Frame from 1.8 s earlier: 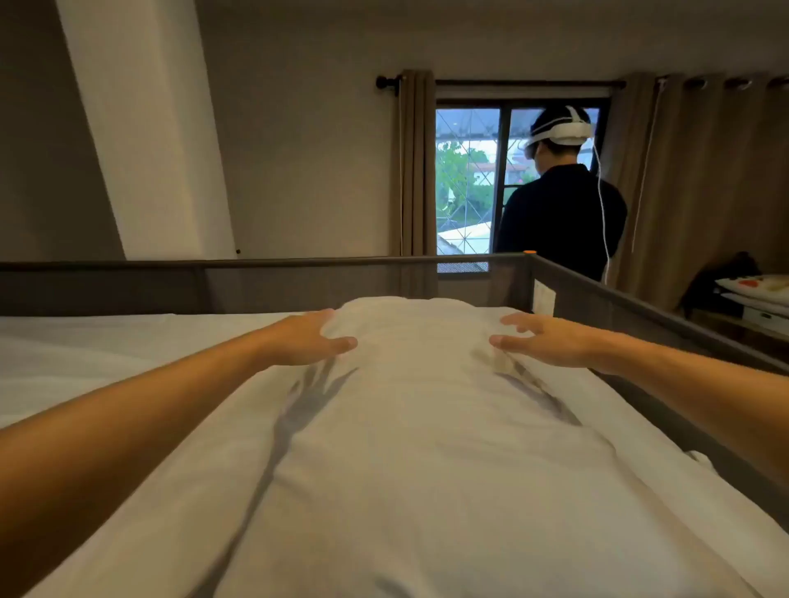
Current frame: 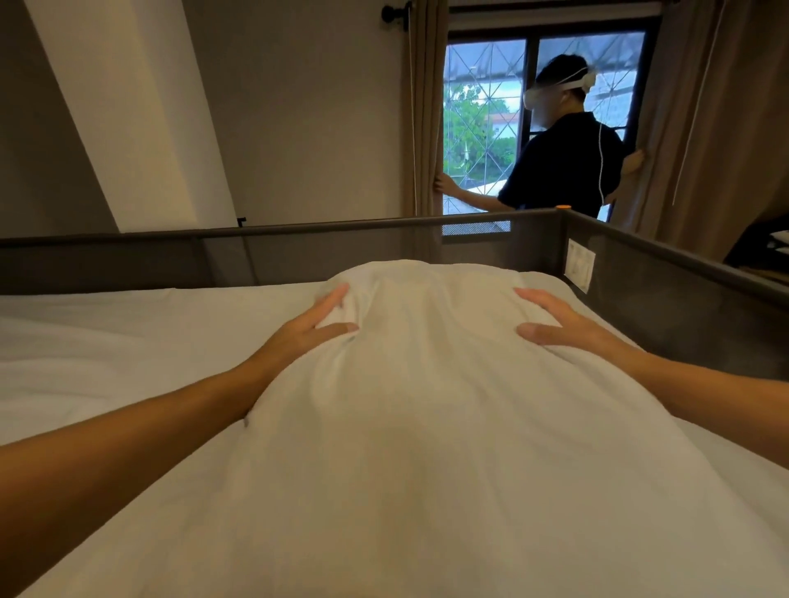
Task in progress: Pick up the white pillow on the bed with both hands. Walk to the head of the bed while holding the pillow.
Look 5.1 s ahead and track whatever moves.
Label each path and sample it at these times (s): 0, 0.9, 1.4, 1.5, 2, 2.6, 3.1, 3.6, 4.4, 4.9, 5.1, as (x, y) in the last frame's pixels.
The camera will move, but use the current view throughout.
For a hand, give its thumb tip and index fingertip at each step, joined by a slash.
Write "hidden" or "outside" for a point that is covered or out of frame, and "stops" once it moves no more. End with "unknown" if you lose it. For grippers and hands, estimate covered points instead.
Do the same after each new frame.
white pillow: (438, 401) (420, 333) (134, 111) hidden hidden hidden hidden hidden hidden hidden hidden
left hand: (349, 312)/(350, 289) (339, 231)/(325, 170) outside unknown
right hand: (517, 343)/(508, 289) (493, 246)/(482, 168) outside outside unknown

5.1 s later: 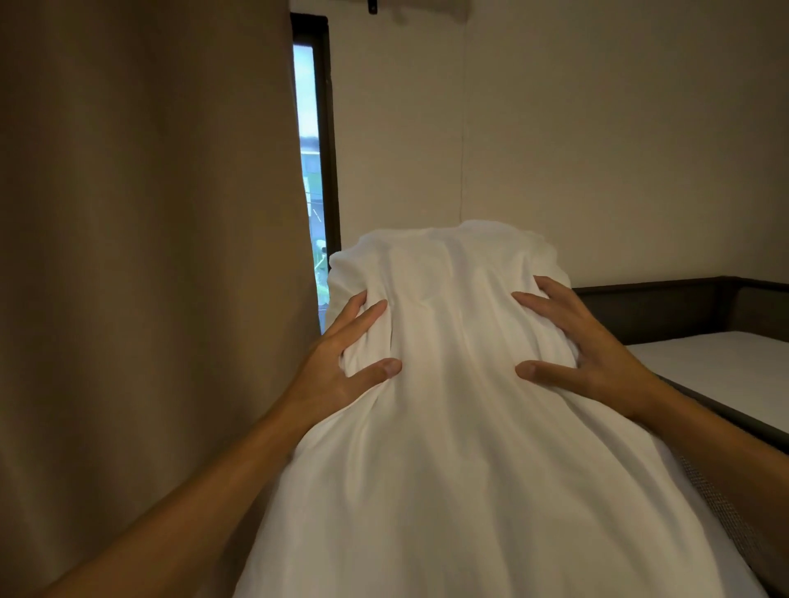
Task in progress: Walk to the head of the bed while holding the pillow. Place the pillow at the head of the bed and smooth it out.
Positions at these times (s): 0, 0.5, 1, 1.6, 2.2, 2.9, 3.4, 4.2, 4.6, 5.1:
white pillow: (462, 419) (511, 367) (514, 330) (558, 323) (608, 290) (652, 276) (676, 307) (673, 351) (676, 363) (672, 368)
left hand: (399, 358)/(389, 299) (450, 306)/(447, 256) (455, 270)/(464, 235) (498, 263)/(512, 233) (544, 228)/(557, 201) (600, 214)/(614, 198) (626, 245)/(643, 232) (638, 292)/(660, 288) (637, 307)/(660, 305) (626, 313)/(652, 311)
right hand: (520, 371)/(515, 293) (561, 322)/(566, 256) (532, 286)/(551, 235) (579, 277)/(598, 232) (641, 231)/(660, 190) (659, 210)/(688, 191) (684, 247)/(716, 230) (677, 306)/(721, 298) (675, 319)/(720, 315) (677, 330)/(717, 327)

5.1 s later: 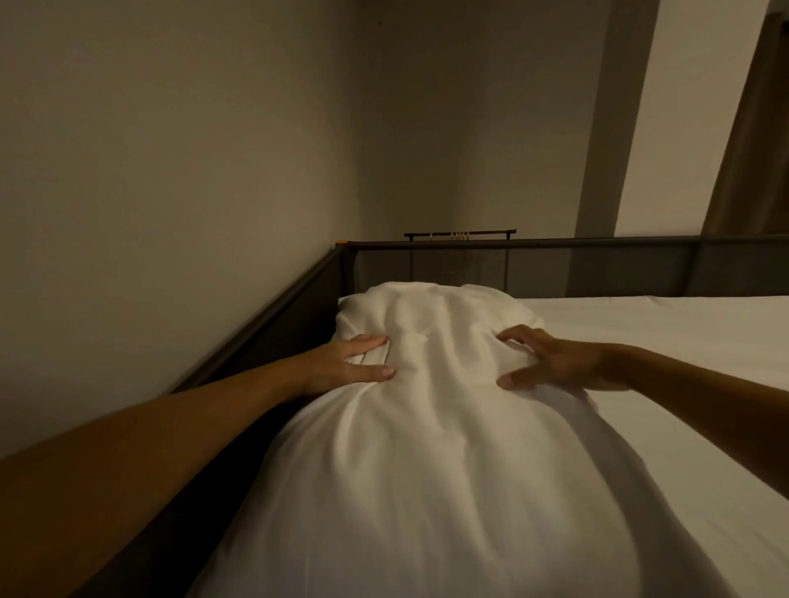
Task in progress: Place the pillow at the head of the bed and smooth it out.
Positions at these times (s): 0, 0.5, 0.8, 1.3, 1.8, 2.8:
left hand: (396, 373)/(387, 337) (366, 349)/(356, 343) (393, 299)/(385, 283) (412, 327)/(408, 316) (396, 324)/(389, 299) (449, 426)/(443, 377)
right hand: (492, 374)/(490, 336) (510, 353)/(514, 340) (478, 304)/(486, 295) (475, 337)/(475, 323) (485, 327)/(492, 312) (476, 426)/(474, 385)

